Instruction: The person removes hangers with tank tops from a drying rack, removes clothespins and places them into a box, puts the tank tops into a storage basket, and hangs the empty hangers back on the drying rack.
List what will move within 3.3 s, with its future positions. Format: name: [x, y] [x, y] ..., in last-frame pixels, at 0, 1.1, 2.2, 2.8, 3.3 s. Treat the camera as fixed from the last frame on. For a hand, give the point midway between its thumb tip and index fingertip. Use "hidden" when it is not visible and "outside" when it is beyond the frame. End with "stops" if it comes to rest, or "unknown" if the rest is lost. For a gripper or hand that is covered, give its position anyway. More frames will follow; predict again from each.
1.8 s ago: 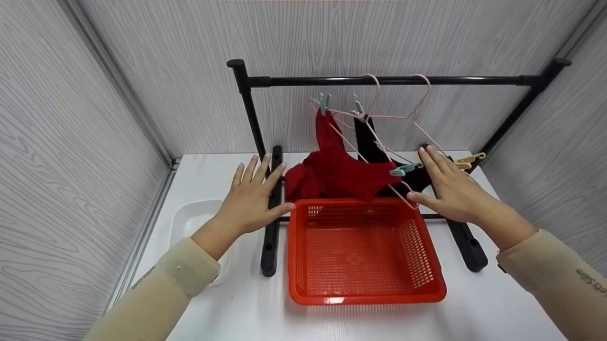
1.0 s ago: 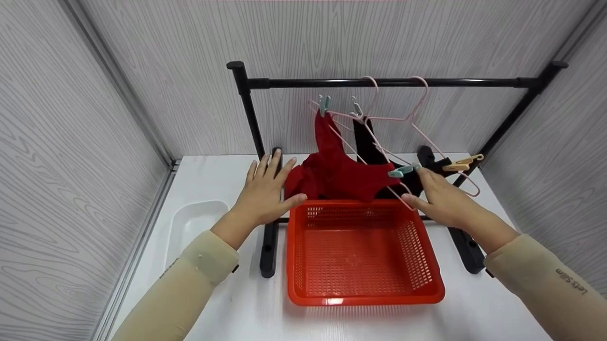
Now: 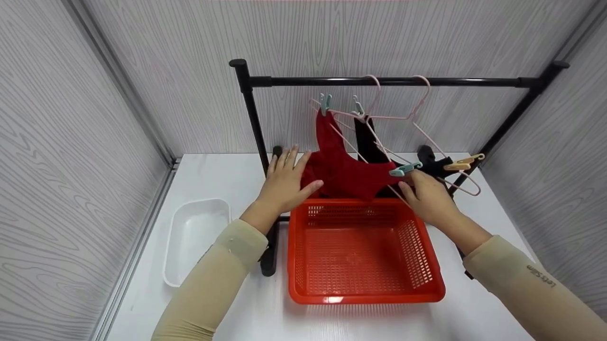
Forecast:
pink wire hanger: [365, 121] [361, 122] [357, 120] stops
teal clothespin: [325, 104] [314, 114] [306, 116] [290, 124] [285, 122]
teal clothespin: [405, 170] [413, 163] [416, 156] stops
left hand: [312, 161] [318, 161] [305, 140] [300, 142] [312, 161]
right hand: [396, 177] [406, 170] [414, 162] stops

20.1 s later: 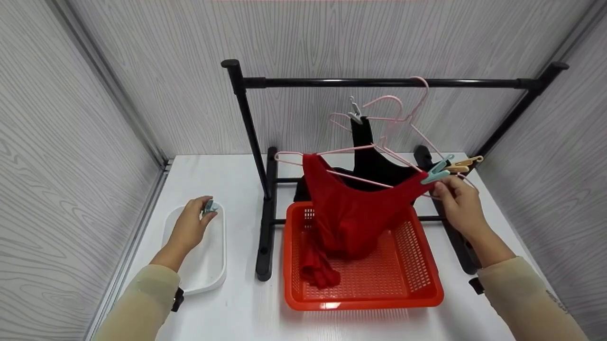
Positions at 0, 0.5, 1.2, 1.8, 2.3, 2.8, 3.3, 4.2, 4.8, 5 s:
teal clothespin: [210, 207] [207, 220] [210, 233] [213, 239] [215, 241] [215, 242] [206, 244] stops
left hand: [210, 200] [207, 212] [207, 229] [208, 235] [208, 236] [208, 237] [206, 227] [216, 187] [236, 164] [246, 157]

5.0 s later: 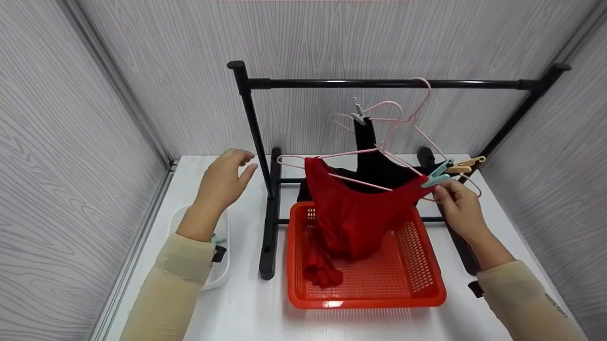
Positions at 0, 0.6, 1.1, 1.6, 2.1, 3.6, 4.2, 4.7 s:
pink wire hanger: [378, 148] [377, 148] [377, 147] [377, 147] [376, 147] [368, 153] stops
red tank top: [352, 218] [350, 219] [351, 218] [352, 219] [361, 229] [335, 206] stops
left hand: [251, 157] [281, 146] [311, 143] [352, 151] [393, 165] [425, 173] stops

